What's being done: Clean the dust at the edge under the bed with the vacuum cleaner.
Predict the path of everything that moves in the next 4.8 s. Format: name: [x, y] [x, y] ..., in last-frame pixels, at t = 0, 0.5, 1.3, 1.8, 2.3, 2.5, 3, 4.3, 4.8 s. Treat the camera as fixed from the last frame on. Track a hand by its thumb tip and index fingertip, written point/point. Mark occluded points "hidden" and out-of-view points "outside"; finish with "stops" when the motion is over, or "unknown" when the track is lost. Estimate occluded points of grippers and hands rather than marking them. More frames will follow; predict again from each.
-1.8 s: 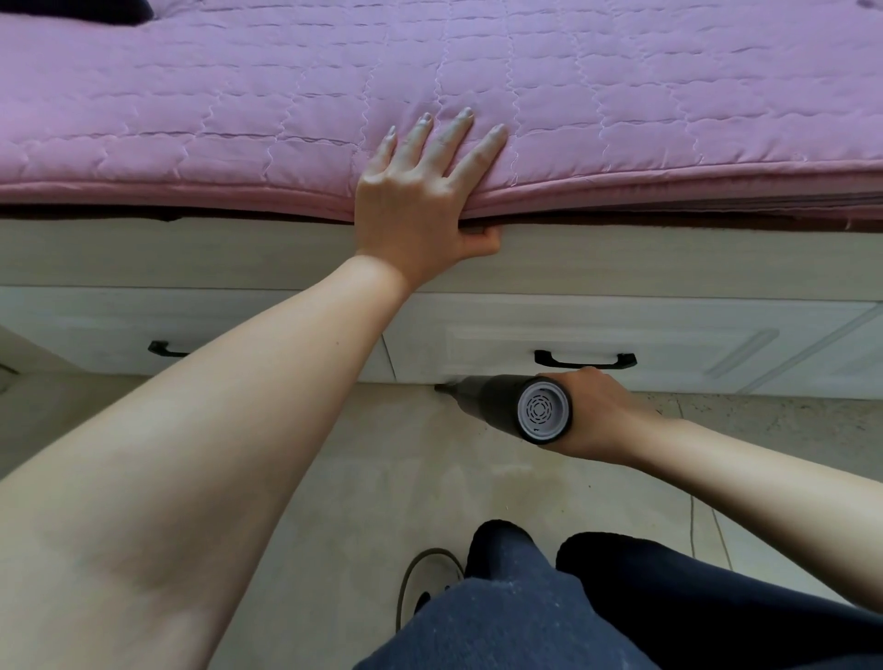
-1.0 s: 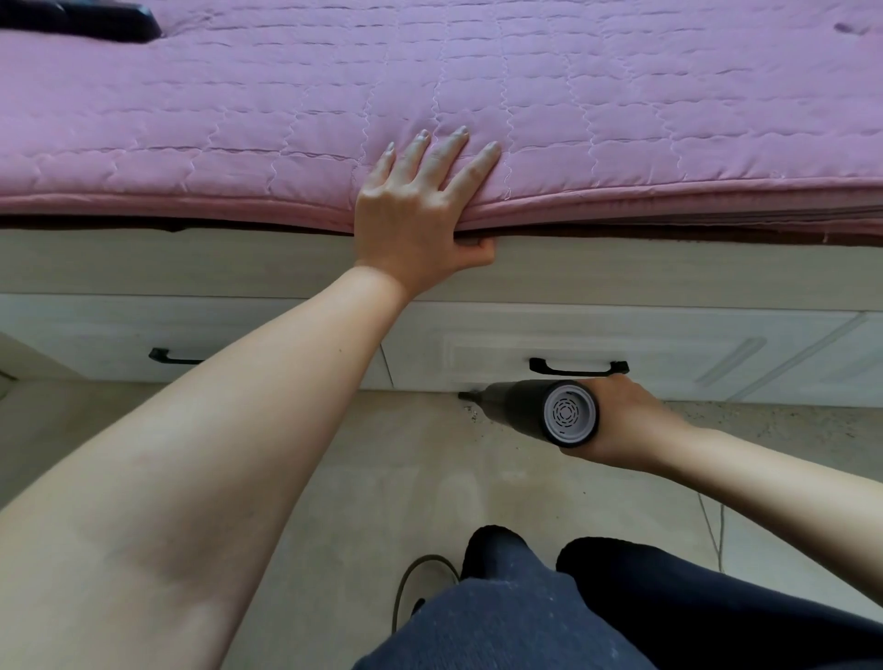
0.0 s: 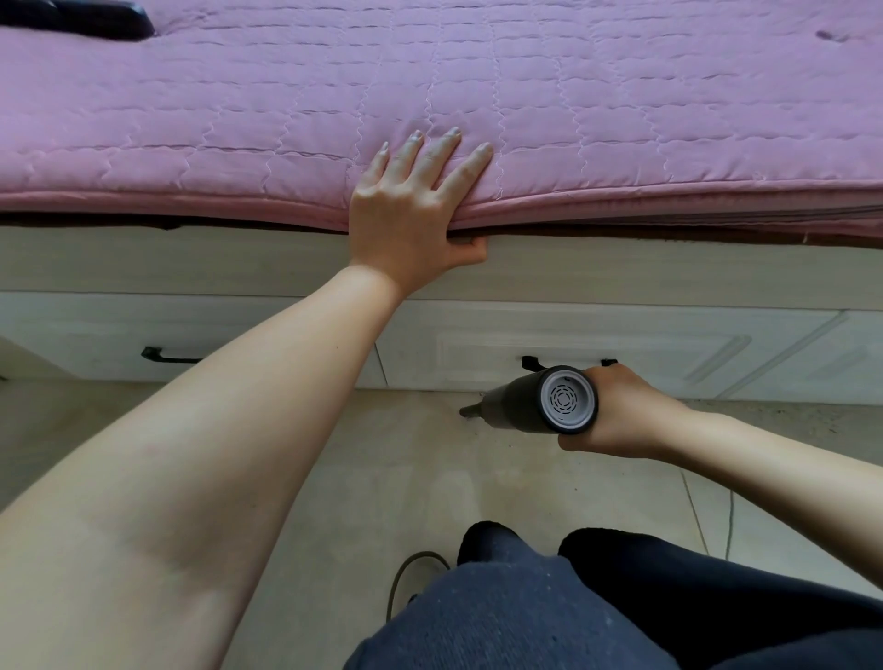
black handheld vacuum cleaner: [537, 402] [538, 406] [549, 423] [560, 429] [567, 452] [577, 459] [583, 441] [550, 430] [539, 441]
left hand: [475, 228]/[474, 144] [476, 228]/[475, 143] [477, 228]/[475, 143] [477, 231]/[475, 143] [477, 230]/[474, 143] [477, 232]/[474, 141] [505, 229]/[494, 137] [515, 233]/[507, 144] [515, 236]/[504, 145]
right hand: [563, 437]/[557, 415] [568, 440]/[560, 416] [578, 460]/[577, 436] [593, 468]/[596, 445] [606, 487]/[611, 461] [621, 492]/[625, 465] [627, 473]/[640, 450] [565, 452]/[565, 425] [558, 457]/[558, 435]

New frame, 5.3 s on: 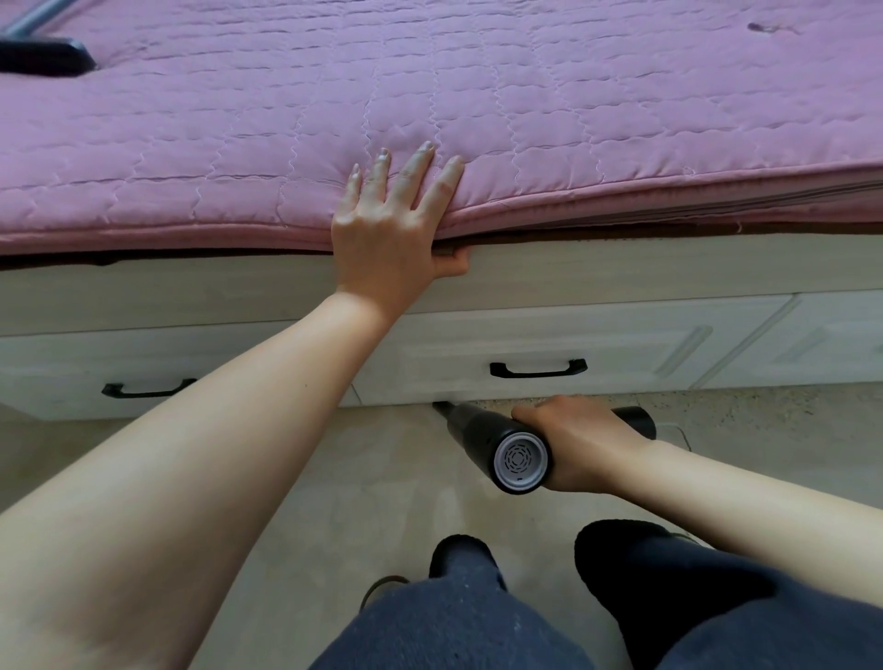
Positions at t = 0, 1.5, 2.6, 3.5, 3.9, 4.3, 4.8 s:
black handheld vacuum cleaner: [499, 445] [575, 393] [579, 374] [591, 379] [598, 388] [603, 398] [620, 417]
left hand: [466, 250]/[442, 155] [489, 245]/[482, 145] [523, 236]/[518, 149] stops
right hand: [517, 460]/[512, 435] [606, 425]/[602, 404] [603, 410]/[606, 392] [615, 414]/[627, 400] [624, 423]/[637, 408] [634, 434]/[649, 416] [656, 451]/[674, 431]

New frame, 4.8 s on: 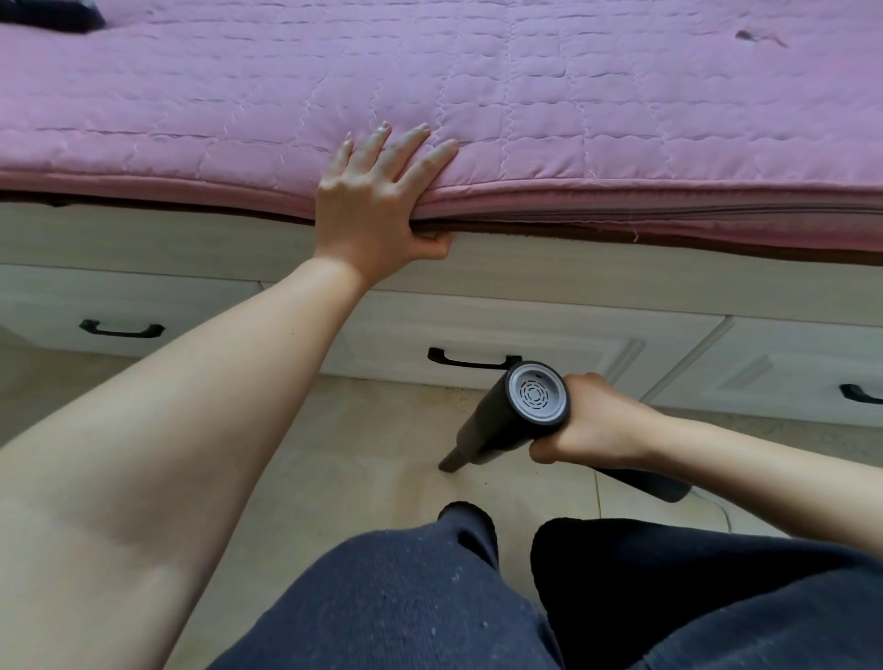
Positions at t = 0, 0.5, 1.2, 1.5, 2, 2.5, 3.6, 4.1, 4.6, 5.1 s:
black handheld vacuum cleaner: [510, 410] [529, 407] [521, 394] [516, 393] [506, 396] [537, 391] [542, 405] [558, 421] [567, 454] [592, 449]
left hand: [444, 227]/[441, 138] [445, 224]/[440, 139] [446, 225]/[440, 139] [445, 226]/[441, 138] [446, 225]/[440, 139] [446, 227]/[440, 139] [445, 224]/[441, 142] [447, 224]/[442, 139] [496, 242]/[495, 139] [537, 242]/[534, 143]
right hand: [538, 447]/[557, 430] [556, 444]/[568, 426] [544, 429]/[550, 414] [538, 428]/[543, 411] [523, 429]/[519, 402] [556, 427]/[555, 404] [570, 441]/[575, 423] [593, 460]/[597, 441] [610, 488]/[608, 472] [633, 485]/[634, 474]

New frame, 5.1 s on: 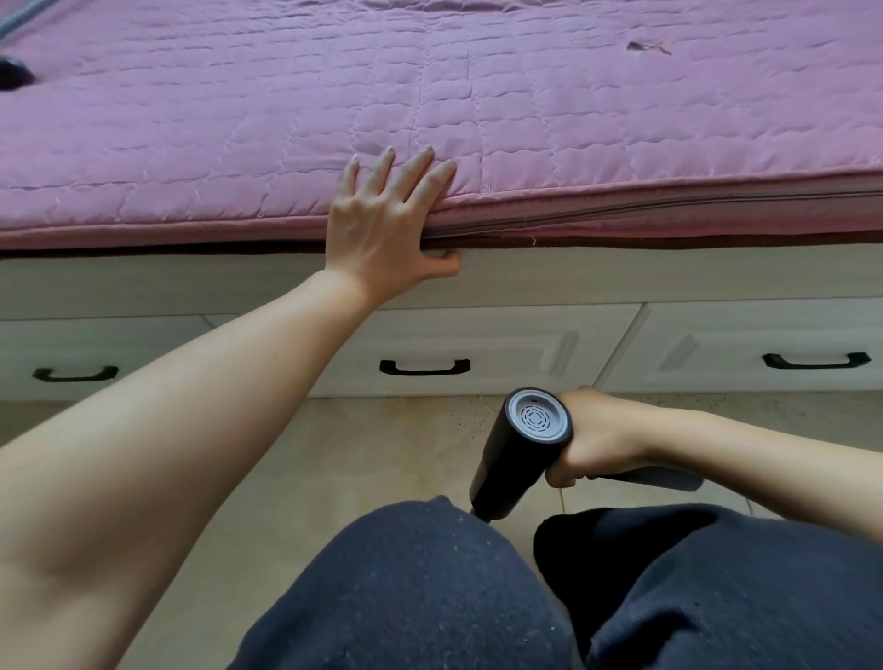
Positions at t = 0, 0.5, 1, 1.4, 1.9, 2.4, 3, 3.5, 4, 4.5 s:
black handheld vacuum cleaner: [521, 442] [522, 387] [528, 416] [526, 402] [522, 400] [549, 397] [552, 390] [554, 395] [556, 397] [547, 398]
right hand: [560, 471]/[559, 461] [552, 414]/[551, 396] [551, 443]/[558, 427] [545, 431]/[545, 411] [540, 427]/[532, 400] [569, 428]/[565, 402] [577, 423]/[576, 403] [577, 426]/[584, 409] [582, 430]/[595, 411] [571, 429]/[575, 415]

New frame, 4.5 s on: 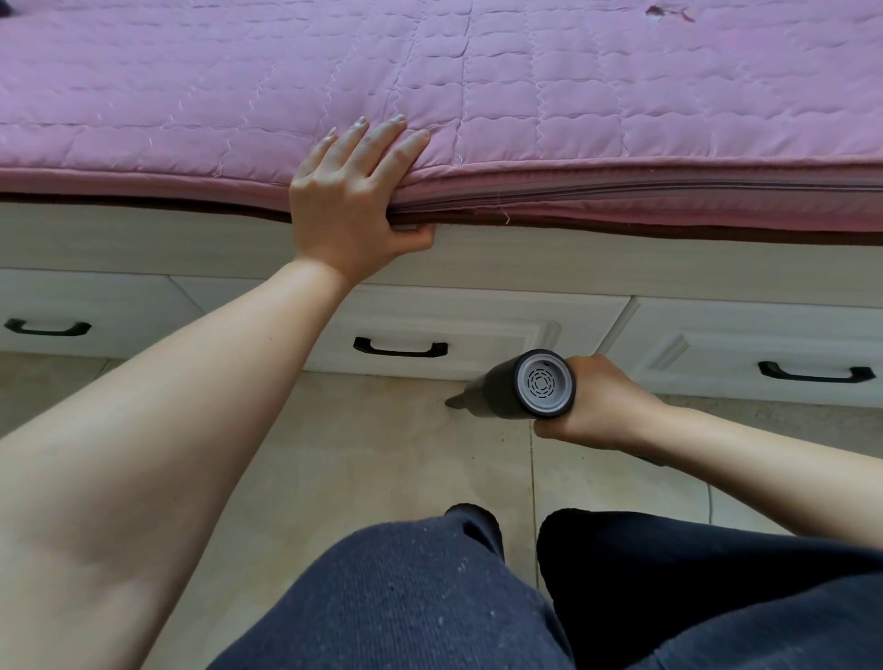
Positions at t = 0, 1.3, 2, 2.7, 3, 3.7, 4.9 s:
black handheld vacuum cleaner: [516, 388] [527, 396] [535, 409] [541, 426] [549, 439] [569, 422] [564, 381]
left hand: [424, 212]/[412, 129] [424, 212]/[414, 127] [425, 214]/[415, 127] [423, 219]/[412, 129] [428, 221]/[412, 130] [487, 222]/[486, 125] [514, 217]/[505, 128]
right hand: [538, 422]/[544, 408] [552, 433]/[565, 414] [561, 446]/[567, 425] [577, 462]/[590, 443] [590, 473]/[597, 452] [608, 458]/[625, 438] [590, 412]/[587, 391]

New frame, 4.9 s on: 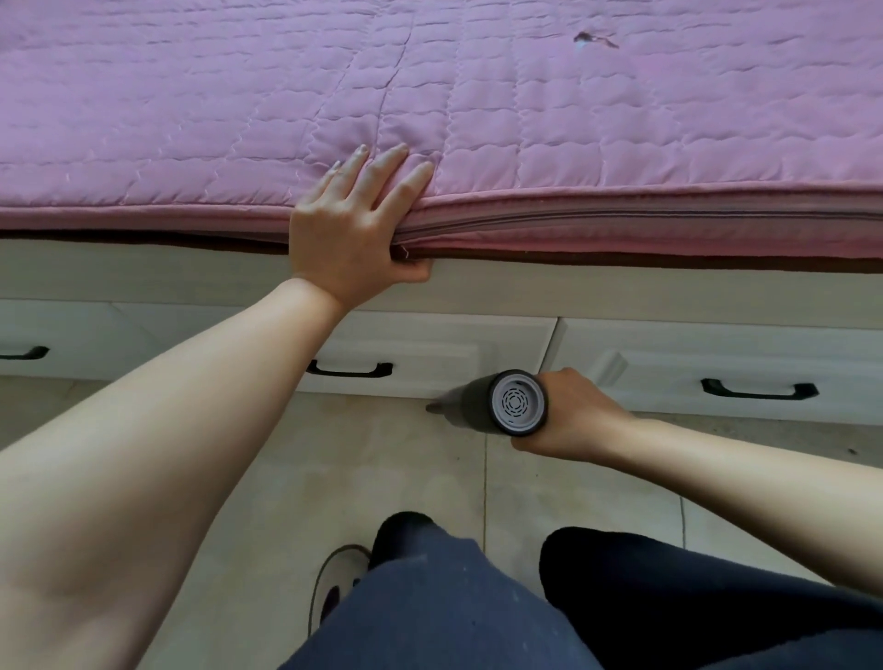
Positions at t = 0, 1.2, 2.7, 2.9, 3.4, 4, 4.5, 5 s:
black handheld vacuum cleaner: [490, 403] [514, 390] [516, 410] [516, 414] [516, 421] [519, 434] [537, 456] [546, 455]
left hand: [430, 243]/[414, 158] [427, 239]/[413, 162] [425, 244]/[414, 161] [424, 244]/[413, 161] [423, 242]/[413, 162] [422, 244]/[414, 165] [425, 250]/[417, 165] [425, 261]/[419, 158]
right hand: [513, 434]/[514, 413] [534, 429]/[540, 408] [540, 447]/[551, 429] [542, 451]/[557, 436] [545, 456]/[568, 439] [554, 465]/[570, 448] [575, 489]/[593, 467] [591, 485]/[603, 462]

